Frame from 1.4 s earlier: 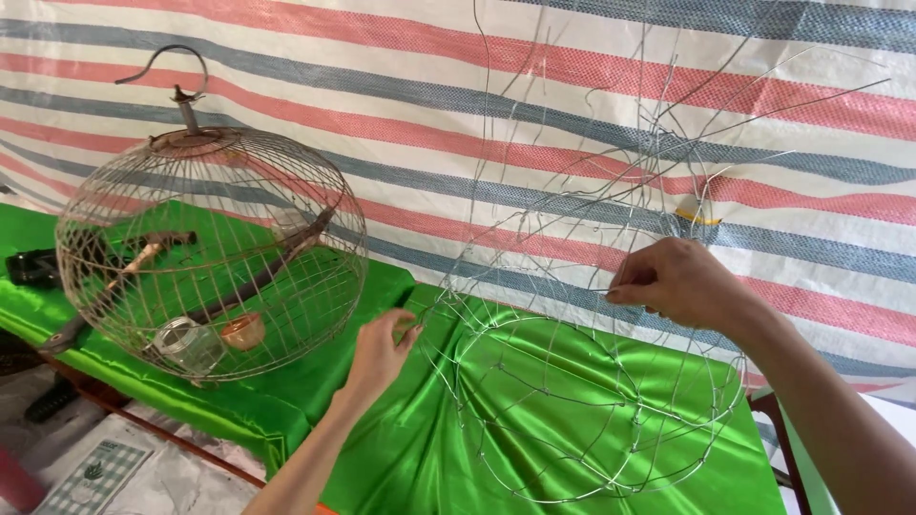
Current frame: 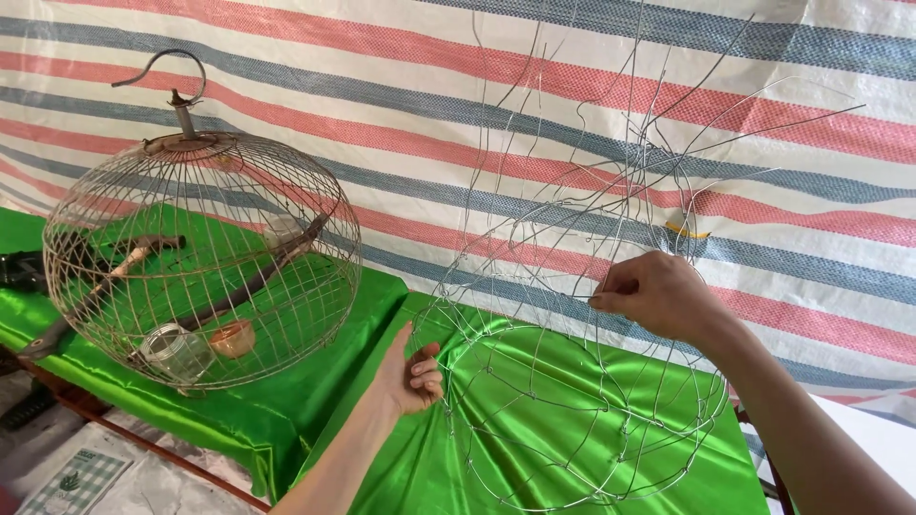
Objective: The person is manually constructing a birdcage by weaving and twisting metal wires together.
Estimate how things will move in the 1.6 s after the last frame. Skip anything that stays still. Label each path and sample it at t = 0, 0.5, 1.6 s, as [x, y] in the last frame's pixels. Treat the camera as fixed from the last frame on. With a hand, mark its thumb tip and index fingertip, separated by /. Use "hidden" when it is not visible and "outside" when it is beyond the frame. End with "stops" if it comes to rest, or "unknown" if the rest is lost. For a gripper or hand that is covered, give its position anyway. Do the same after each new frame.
left hand: [408, 325]/[435, 348] [398, 315]/[393, 334] [463, 318]/[481, 285]

